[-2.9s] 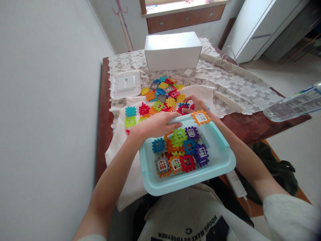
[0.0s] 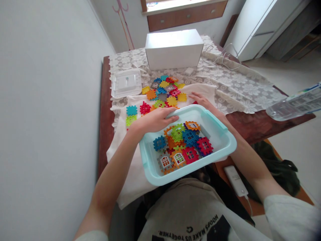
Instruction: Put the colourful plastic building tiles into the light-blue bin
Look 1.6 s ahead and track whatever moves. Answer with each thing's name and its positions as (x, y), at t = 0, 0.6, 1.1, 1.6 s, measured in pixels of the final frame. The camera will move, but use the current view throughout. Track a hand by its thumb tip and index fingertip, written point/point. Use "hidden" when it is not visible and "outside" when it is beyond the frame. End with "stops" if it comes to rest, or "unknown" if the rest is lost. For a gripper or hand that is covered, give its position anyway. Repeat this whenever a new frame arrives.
red window tile: (196, 103) (197, 101) (208, 100) (205, 104)
right hand: (191, 108)/(187, 97) (193, 94)/(190, 92) (213, 89)/(205, 84) (227, 85)/(206, 90)

